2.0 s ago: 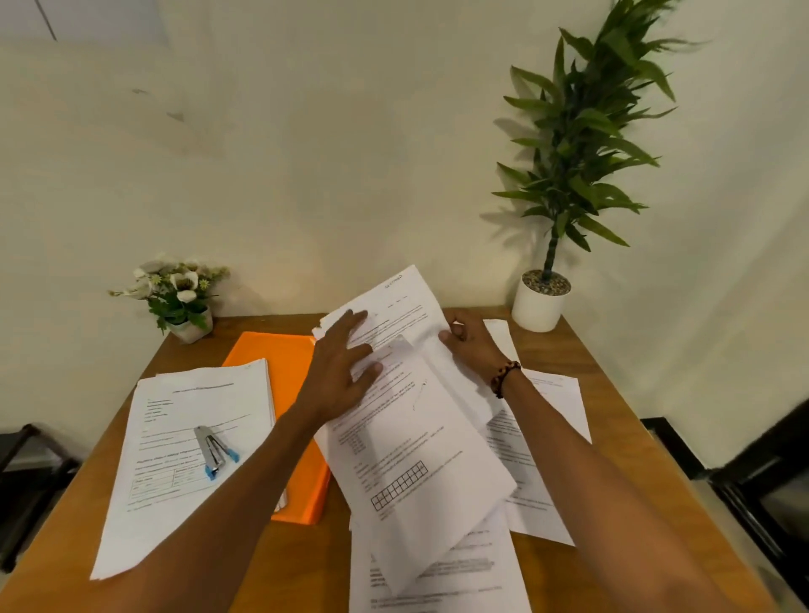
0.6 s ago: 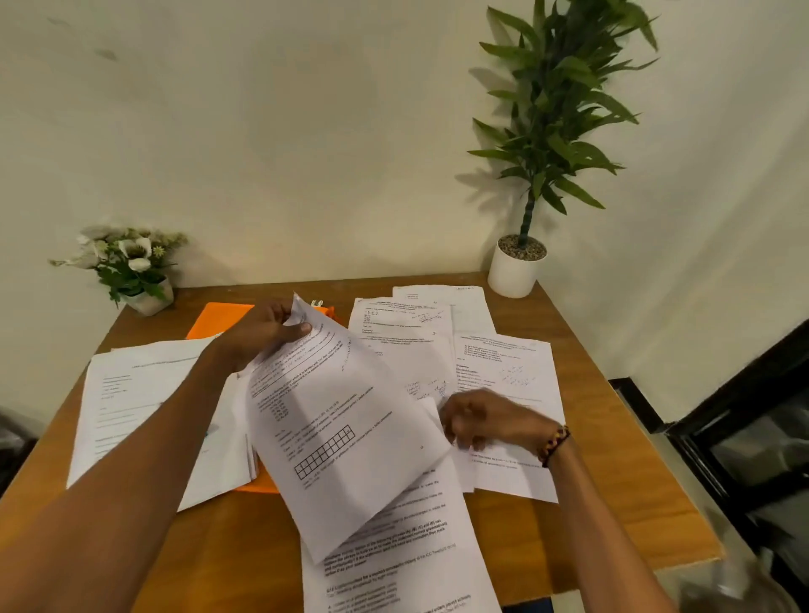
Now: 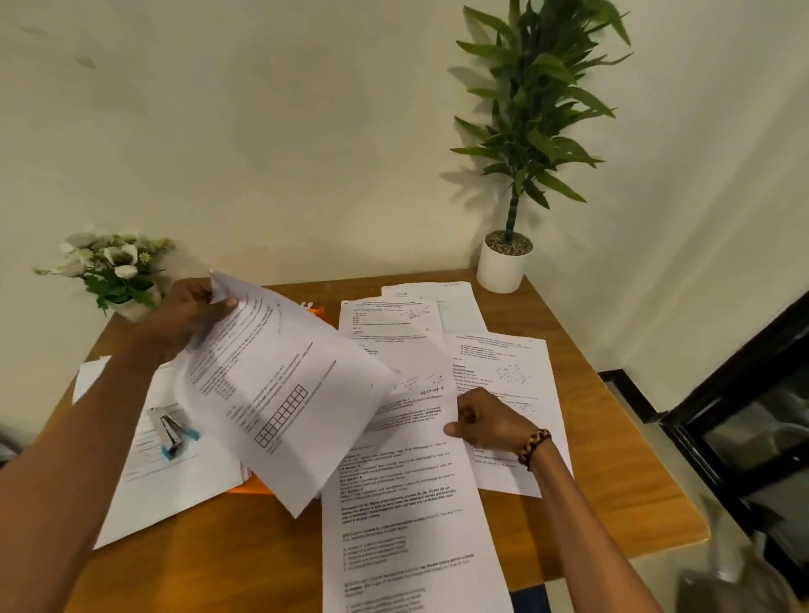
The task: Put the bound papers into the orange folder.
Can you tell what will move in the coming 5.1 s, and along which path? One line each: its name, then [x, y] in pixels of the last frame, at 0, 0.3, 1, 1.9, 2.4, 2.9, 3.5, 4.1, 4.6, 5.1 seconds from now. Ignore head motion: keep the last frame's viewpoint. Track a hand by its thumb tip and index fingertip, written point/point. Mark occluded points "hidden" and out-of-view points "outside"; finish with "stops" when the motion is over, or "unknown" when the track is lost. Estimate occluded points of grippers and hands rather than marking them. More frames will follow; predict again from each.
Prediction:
bundle of printed papers with grid diagram: [281, 389] [256, 385] [290, 442] [346, 470] [359, 471] [381, 493] [389, 463] [380, 386] [344, 502] [381, 483]
printed sheet with bold paragraphs: [404, 506] [404, 503] [424, 511] [433, 530] [442, 473] hidden hidden hidden hidden hidden
left hand: [242, 300]/[242, 313] [204, 300]/[200, 312] [273, 338]/[265, 343] [338, 355]/[347, 348] [350, 365]/[357, 355] [377, 375]/[373, 360] [369, 355]/[364, 359] [337, 329]/[329, 320] [360, 412]/[356, 371] [404, 406]/[415, 365]
right hand: [443, 426]/[451, 433] [445, 429]/[453, 435] [444, 423]/[462, 433] [424, 408]/[434, 420] [415, 402]/[440, 412] [409, 380]/[413, 406] [390, 384]/[396, 369] [425, 369]/[430, 363] [427, 408]/[437, 409] [465, 396]/[476, 366]

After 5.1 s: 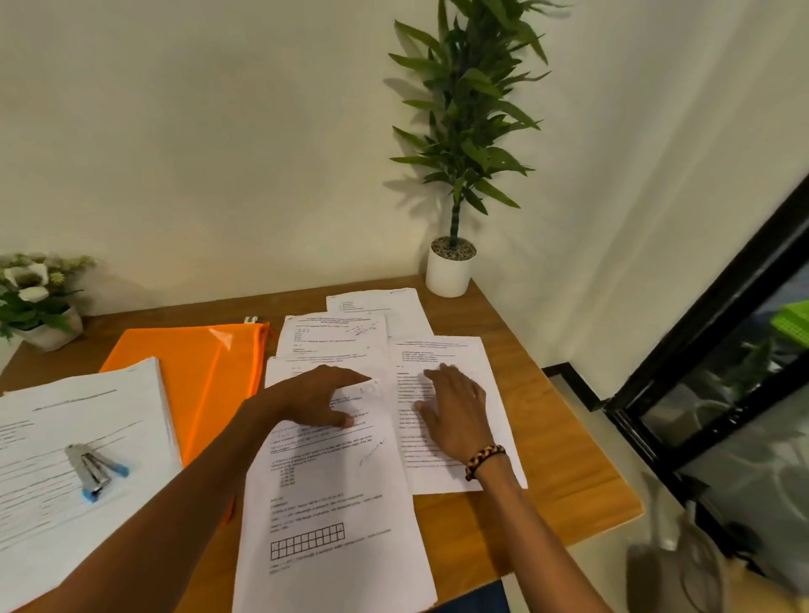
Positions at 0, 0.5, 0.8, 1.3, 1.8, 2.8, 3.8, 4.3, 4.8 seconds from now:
bundle of printed papers with grid diagram: [335, 499] [361, 490] [360, 484] [360, 494] [354, 491] [366, 335] [353, 489] [352, 498] [393, 475]
lightly printed white sheet: [392, 311] [392, 311] [392, 311] [381, 291] [396, 224] hidden hidden hidden hidden
printed sheet with handwritten notes: [453, 411] [453, 411] [453, 411] [453, 411] [453, 411] [453, 411] [449, 420] [452, 392] [497, 436]
left hand: [356, 417]/[367, 374] [379, 414]/[391, 373] [377, 414]/[386, 376] [373, 413]/[384, 373] [372, 414]/[381, 377] [322, 268]/[312, 267] [381, 396]/[381, 360] [375, 411]/[378, 376] [390, 382]/[388, 338]
right hand: [417, 401]/[427, 371] [422, 370]/[430, 351] [398, 339]/[409, 321] [414, 302]/[421, 300] [432, 187]/[431, 188] [347, 259]/[363, 288] [451, 376]/[503, 350] [497, 338]/[492, 331] [433, 335]/[433, 328]

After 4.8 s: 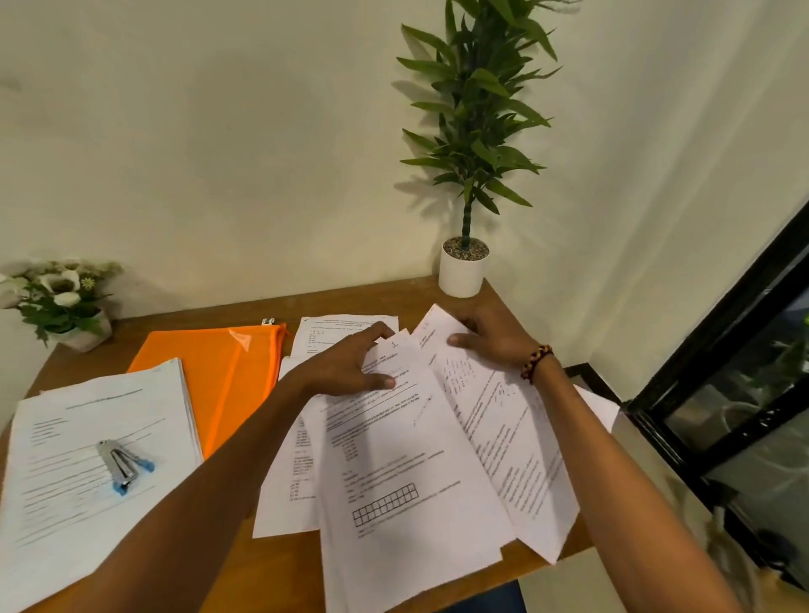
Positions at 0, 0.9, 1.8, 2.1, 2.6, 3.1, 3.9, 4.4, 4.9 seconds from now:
bundle of printed papers with grid diagram: [404, 474] [369, 494] [371, 503] [367, 504] [357, 517] [348, 473] [367, 411] [361, 296] [355, 313]
printed question sheet with corner scribble: [341, 332] [341, 332] [413, 279] [445, 266] [419, 341] [372, 374] hidden hidden hidden
left hand: [401, 382]/[399, 338] [346, 408]/[345, 370] [348, 410]/[339, 373] [346, 411]/[338, 372] [344, 419]/[348, 390] [337, 388]/[341, 357] [332, 349]/[298, 322] [326, 295]/[322, 287] [325, 302]/[320, 292]
right hand: [444, 335]/[444, 328] [410, 351]/[411, 358] [479, 253]/[469, 253] [518, 254]/[506, 255] [466, 318]/[471, 308] [390, 370]/[399, 374] [399, 370]/[396, 356] [401, 285]/[413, 265] [389, 301]/[404, 279]

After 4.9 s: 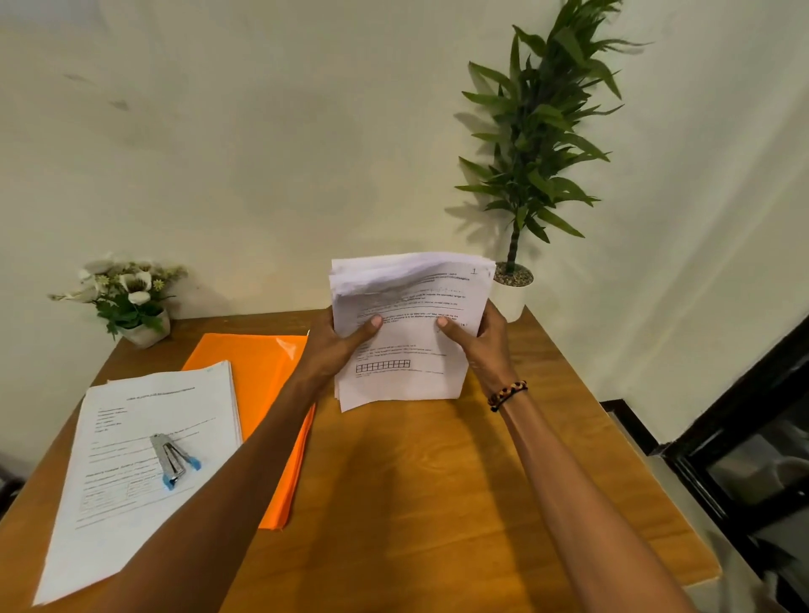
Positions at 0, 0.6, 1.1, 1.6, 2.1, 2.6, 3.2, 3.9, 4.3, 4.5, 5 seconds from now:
bundle of printed papers with grid diagram: [407, 331] [405, 330] [398, 324] [402, 333] [393, 341] [400, 337] [401, 352] [387, 367] [367, 404] [360, 421] [335, 508]
left hand: [382, 319]/[374, 308] [367, 299]/[381, 303] [374, 317]/[374, 311] [362, 303]/[363, 307] [339, 323]/[340, 318] [359, 354]/[356, 340] [335, 378]/[339, 356] [305, 370]/[307, 364] [264, 374]/[277, 366] [256, 383]/[267, 375] [285, 397]/[303, 400]
right hand: [440, 322]/[455, 301] [430, 323]/[432, 304] [425, 330]/[425, 323] [428, 316]/[436, 313] [445, 343]/[447, 320] [444, 344]/[450, 330] [453, 354]/[458, 345] [428, 395]/[436, 386] [401, 437]/[411, 426] [392, 461]/[411, 442] [339, 377]/[348, 354]

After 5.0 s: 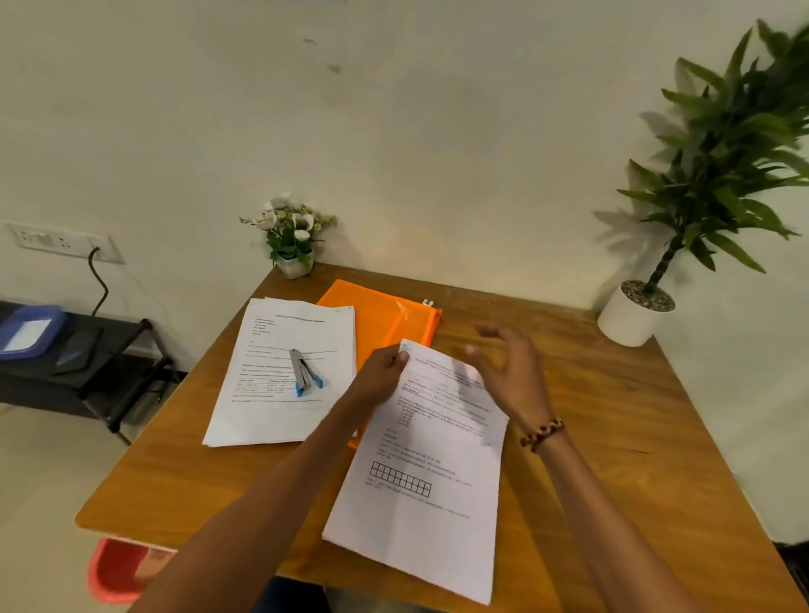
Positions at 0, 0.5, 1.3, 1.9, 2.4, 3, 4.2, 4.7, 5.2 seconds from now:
bundle of printed papers with grid diagram: [427, 461] [407, 488] [389, 487] [387, 492] [382, 497] [376, 504] stops
small silver and blue stapler: [303, 372] [303, 372] [297, 376] [357, 352] [358, 362] [365, 369] [361, 373] stops
left hand: [405, 351]/[419, 358] [391, 363]/[398, 382] [328, 379]/[333, 379] [342, 374]/[346, 382] [348, 377]/[353, 389] [353, 380]/[358, 392] stops
right hand: [465, 346]/[476, 328] [389, 359]/[396, 363] [276, 372]/[304, 349] [349, 329]/[355, 344] [354, 327]/[360, 345] [358, 328]/[368, 346] [353, 338]/[360, 356] stops

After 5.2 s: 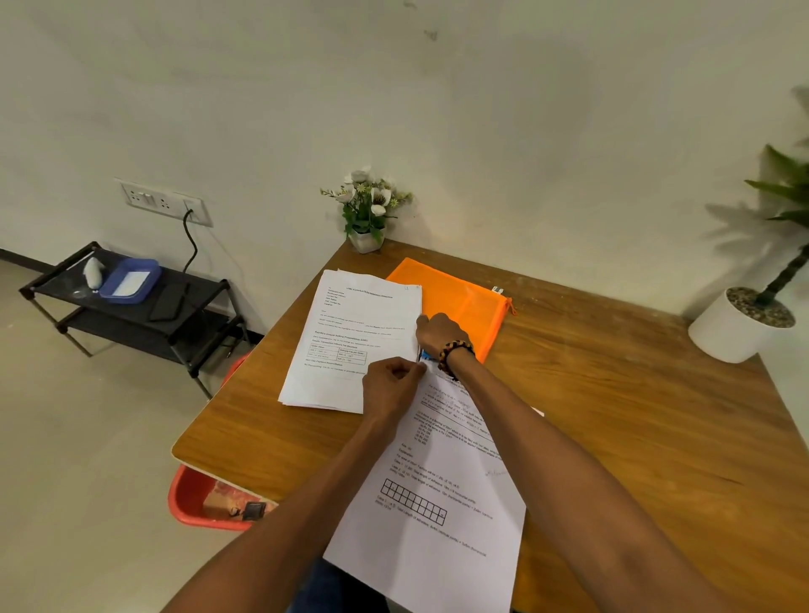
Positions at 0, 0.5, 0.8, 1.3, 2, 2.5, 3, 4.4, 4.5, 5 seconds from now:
bundle of printed papers with grid diagram: [436, 485] [437, 484] [439, 483] [445, 477] [386, 400] [371, 342] [364, 351] [616, 412] [628, 419] [616, 414]
small silver and blue stapler: [425, 355] [425, 358] [428, 348] [432, 330] [435, 283] [429, 321] [417, 323] [674, 389] [682, 391] hidden
stack of white printed forms: [350, 339] [350, 339] [350, 339] [350, 339] [350, 339] [350, 339] [353, 354] [629, 416] [642, 421] [631, 417]
left hand: [421, 361]/[423, 372] [423, 360]/[425, 373] [425, 359]/[427, 373] [417, 354]/[415, 351] [353, 297]/[350, 293] [327, 269]/[321, 261] [333, 300]/[325, 291] [579, 371]/[570, 314] [588, 374]/[588, 321] [580, 375]/[585, 331]
right hand: [422, 315]/[427, 335] [421, 311]/[427, 328] [415, 308]/[422, 330] [421, 290]/[434, 310] [440, 289]/[443, 285] [416, 328]/[434, 327] [412, 335]/[427, 330] [665, 394]/[680, 393] [679, 401]/[694, 394] [672, 407]/[685, 393]

